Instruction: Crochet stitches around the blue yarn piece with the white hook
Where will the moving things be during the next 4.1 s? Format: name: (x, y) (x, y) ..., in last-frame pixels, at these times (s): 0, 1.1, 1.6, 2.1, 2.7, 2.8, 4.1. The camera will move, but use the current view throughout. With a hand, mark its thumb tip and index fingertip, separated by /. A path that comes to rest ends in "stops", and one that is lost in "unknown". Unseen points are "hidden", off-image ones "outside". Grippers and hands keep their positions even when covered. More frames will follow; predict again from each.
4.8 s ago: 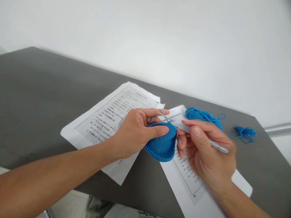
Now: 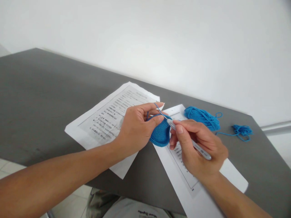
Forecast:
blue crocheted round piece: (160, 133) (152, 134) (149, 135) (147, 136) (147, 139) (147, 139) (162, 139)
white crochet hook: (186, 134) (199, 142) (198, 145) (203, 145) (215, 148) (215, 147) (191, 127)
left hand: (168, 117)/(165, 105) (164, 122)/(168, 113) (162, 127)/(166, 123) (162, 127)/(163, 126) (161, 133)/(163, 131) (161, 133)/(162, 132) (176, 138)/(173, 129)
right hand: (175, 129)/(172, 124) (181, 138)/(177, 130) (190, 144)/(174, 142) (185, 140)/(179, 133) (189, 146)/(184, 140) (189, 145)/(184, 139) (190, 123)/(185, 120)

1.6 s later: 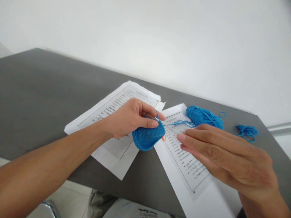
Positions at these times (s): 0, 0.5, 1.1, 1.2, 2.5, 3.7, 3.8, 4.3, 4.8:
blue crocheted round piece: (148, 135) (146, 136) (146, 139) (146, 139) (162, 139) (158, 139) (157, 139) (156, 136) (156, 131)
white crochet hook: (200, 145) (205, 146) (219, 150) (219, 149) (192, 126) (199, 131) (200, 131) (202, 135) (201, 136)
left hand: (162, 126)/(166, 122) (161, 127)/(162, 126) (161, 133)/(163, 131) (160, 133)/(162, 131) (177, 138)/(173, 129) (174, 134)/(171, 117) (173, 133)/(171, 117) (169, 129)/(167, 115) (163, 123)/(165, 112)
right hand: (191, 144)/(174, 143) (186, 140)/(180, 133) (190, 147)/(184, 140) (190, 146)/(185, 139) (191, 123)/(186, 119) (189, 127)/(187, 122) (190, 128)/(188, 122) (185, 129)/(186, 123) (182, 131)/(180, 124)

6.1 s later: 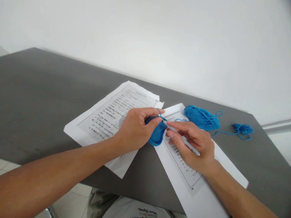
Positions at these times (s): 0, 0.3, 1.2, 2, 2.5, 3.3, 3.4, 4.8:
white crochet hook: (181, 136) (176, 135) (176, 137) (177, 139) (176, 138) (177, 140) (177, 141) (187, 140)
left hand: (161, 118)/(166, 115) (161, 116)/(166, 118) (162, 118)/(166, 121) (162, 119)/(166, 123) (162, 119)/(166, 122) (161, 121)/(167, 124) (162, 121)/(167, 124) (176, 126)/(171, 105)
right hand: (168, 133)/(165, 125) (166, 135)/(163, 125) (166, 137)/(161, 126) (164, 139)/(161, 125) (164, 140)/(162, 127) (164, 140)/(162, 128) (164, 140)/(161, 129) (173, 139)/(170, 124)

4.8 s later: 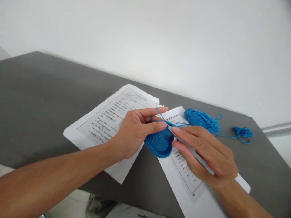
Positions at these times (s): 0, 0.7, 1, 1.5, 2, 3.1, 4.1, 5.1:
blue crocheted round piece: (160, 142) (158, 139) (155, 134) (152, 137) (153, 137) (160, 139) (162, 137) (162, 135)
white crochet hook: (187, 145) (176, 142) (178, 142) (191, 150) (206, 139) (193, 144) (199, 147) (198, 149)
left hand: (176, 130)/(171, 109) (176, 126)/(169, 108) (169, 124)/(166, 108) (163, 129)/(168, 119) (165, 129)/(170, 123) (171, 124)/(169, 111) (176, 124)/(174, 105) (182, 120)/(179, 108)
right hand: (173, 143)/(171, 129) (176, 152)/(164, 133) (179, 154)/(165, 137) (187, 155)/(171, 144) (193, 129)/(186, 128) (178, 134)/(176, 130) (180, 137)/(183, 130) (184, 142)/(183, 130)

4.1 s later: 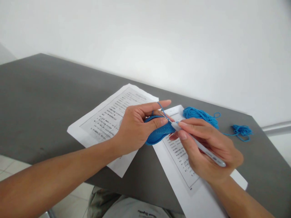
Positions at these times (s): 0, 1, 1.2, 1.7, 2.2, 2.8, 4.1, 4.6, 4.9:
blue crocheted round piece: (159, 132) (159, 130) (156, 129) (153, 126) (151, 127) (150, 128) (160, 135) stops
white crochet hook: (193, 140) (191, 142) (194, 142) (198, 139) (210, 143) (212, 145) (189, 125) (193, 125) (194, 125)
left hand: (173, 119)/(171, 102) (177, 115)/(175, 105) (174, 116)/(173, 106) (169, 117)/(171, 110) (167, 121)/(169, 116) (165, 123)/(167, 120) (178, 134)/(171, 127) (176, 131)/(173, 124) (177, 132)/(176, 118)
right hand: (176, 132)/(177, 124) (180, 137)/(177, 123) (180, 134)/(176, 121) (191, 140)/(181, 128) (194, 143)/(188, 131) (194, 148)/(188, 135) (186, 121)/(181, 119) (190, 119)/(186, 117) (191, 121)/(185, 117)

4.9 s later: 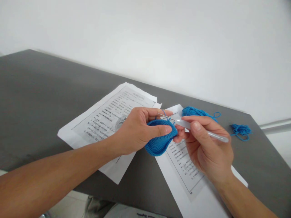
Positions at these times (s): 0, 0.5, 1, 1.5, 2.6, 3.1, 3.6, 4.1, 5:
blue crocheted round piece: (161, 140) (161, 140) (159, 139) (158, 134) (158, 135) (157, 133) (153, 127) (154, 127) (158, 132)
white crochet hook: (195, 128) (197, 130) (209, 134) (208, 137) (190, 143) (176, 139) (178, 138) (211, 147) (193, 128)
left hand: (177, 135)/(175, 120) (177, 138)/(174, 112) (174, 134)/(171, 112) (167, 123)/(168, 108) (178, 127)/(170, 109) (175, 123)/(169, 106) (166, 118)/(164, 105) (164, 122)/(170, 118) (170, 122)/(169, 111)
right hand: (192, 123)/(185, 119) (191, 124)/(185, 119) (194, 128)/(192, 124) (188, 129)/(187, 126) (175, 136)/(171, 127) (173, 144)/(161, 133) (176, 143)/(164, 137) (187, 138)/(183, 132) (185, 119)/(177, 120)

